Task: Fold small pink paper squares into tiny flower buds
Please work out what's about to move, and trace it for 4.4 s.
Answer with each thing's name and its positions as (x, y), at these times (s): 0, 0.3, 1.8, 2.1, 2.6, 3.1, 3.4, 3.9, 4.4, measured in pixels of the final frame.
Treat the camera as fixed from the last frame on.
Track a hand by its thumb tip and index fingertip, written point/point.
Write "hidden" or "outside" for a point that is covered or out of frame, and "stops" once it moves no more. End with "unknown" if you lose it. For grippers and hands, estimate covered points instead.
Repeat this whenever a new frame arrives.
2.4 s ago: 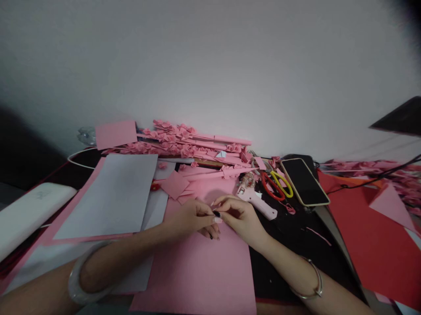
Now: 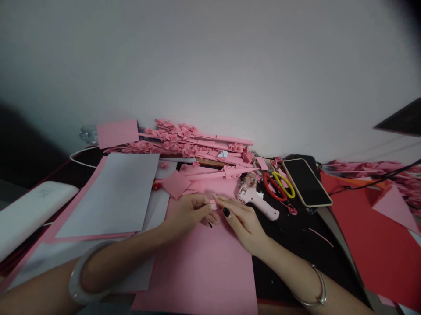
small folded pink paper piece: (214, 203) (217, 208) (221, 219) (222, 218) (221, 218) (220, 216) (219, 214) (216, 210) (216, 210)
left hand: (219, 202)/(216, 214) (221, 209)/(217, 219) (227, 222)/(218, 232) (226, 222)/(219, 233) (226, 221)/(220, 232) (225, 220)/(219, 230) (224, 216)/(215, 226) (219, 212)/(215, 222) (218, 209)/(215, 223)
right hand: (226, 212)/(212, 201) (224, 207)/(219, 208) (225, 209)/(235, 224) (227, 204)/(236, 221) (224, 210)/(233, 225) (225, 211)/(228, 221) (226, 208)/(227, 219) (225, 209)/(214, 209) (223, 211)/(216, 213)

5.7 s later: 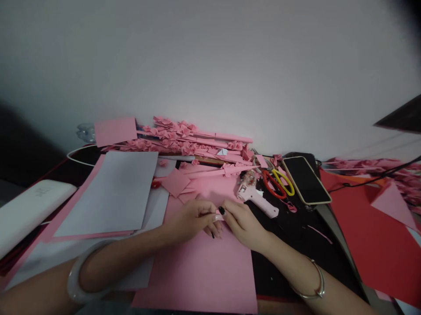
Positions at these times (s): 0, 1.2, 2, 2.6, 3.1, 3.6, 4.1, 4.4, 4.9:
small folded pink paper piece: (218, 214) (217, 204) (216, 206) (215, 210) (215, 209) (215, 209) (214, 199) (215, 202) (213, 204)
left hand: (222, 216)/(218, 225) (216, 205)/(217, 207) (215, 205)/(219, 208) (217, 209)/(213, 215) (213, 206)/(204, 200) (217, 211)/(211, 205) (214, 198)/(215, 198) (216, 201)/(216, 201) (217, 210)/(215, 205)
right hand: (223, 211)/(229, 222) (226, 206)/(222, 204) (225, 206)/(221, 209) (223, 208)/(219, 214) (224, 208)/(217, 213) (224, 210)/(221, 215) (224, 209)/(219, 205) (225, 209)/(219, 205) (218, 212)/(220, 222)

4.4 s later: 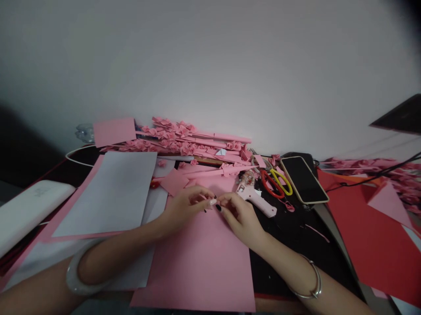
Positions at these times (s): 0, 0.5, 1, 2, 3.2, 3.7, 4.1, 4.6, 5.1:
small folded pink paper piece: (214, 201) (212, 204) (213, 203) (210, 193) (216, 207) stops
left hand: (215, 201)/(215, 200) (216, 209)/(214, 205) (215, 210)/(214, 203) (209, 194)/(209, 194) (215, 214)/(213, 209) (213, 212)/(214, 211) stops
right hand: (223, 208)/(218, 204) (217, 212)/(219, 221) (216, 213)/(222, 223) (221, 208)/(224, 215) (221, 209)/(223, 220) (223, 213)/(224, 220) (224, 212)/(224, 220) (224, 214)/(225, 221) (224, 216)/(225, 221)

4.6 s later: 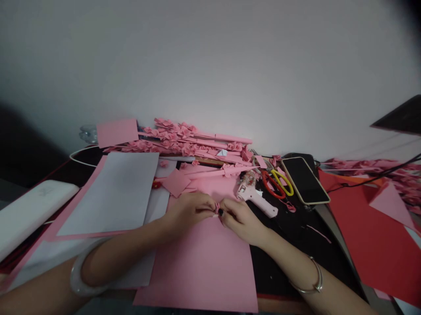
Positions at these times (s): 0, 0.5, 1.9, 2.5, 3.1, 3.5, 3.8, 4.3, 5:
left hand: (214, 212)/(215, 213) (214, 211)/(215, 213) (211, 213)/(215, 217) (211, 211)/(207, 218) (207, 214)/(206, 220) (212, 208)/(211, 219) (215, 206)/(210, 216) (212, 211)/(209, 220) (214, 213)/(208, 221)
right hand: (225, 214)/(226, 221) (225, 216)/(226, 221) (223, 216)/(224, 223) (222, 216)/(226, 223) (222, 215)/(228, 222) (220, 210)/(218, 217) (220, 210)/(220, 215) (222, 211)/(224, 224) (222, 206)/(224, 224)

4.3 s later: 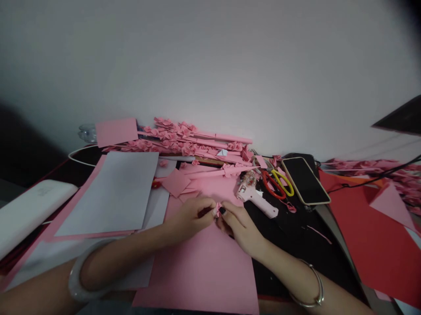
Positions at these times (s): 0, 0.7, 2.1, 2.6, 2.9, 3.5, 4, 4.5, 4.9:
small folded pink paper piece: (218, 209) (219, 213) (220, 215) (220, 219) (221, 219) (222, 218) (220, 215) stops
left hand: (212, 211)/(209, 220) (214, 213)/(208, 222) (218, 215)/(212, 224) (219, 221)/(214, 229) (221, 219)/(218, 228) (222, 220)/(221, 230) (221, 216)/(218, 228) (223, 213)/(215, 228) (219, 211)/(209, 224)

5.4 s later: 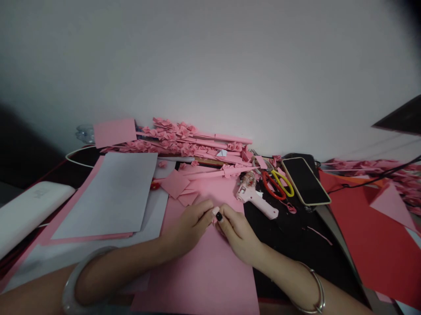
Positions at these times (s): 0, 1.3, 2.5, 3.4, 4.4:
right hand: (219, 216)/(222, 228) (219, 214)/(225, 227) (220, 213)/(219, 224) (221, 212)/(217, 215) (220, 213)/(223, 225)

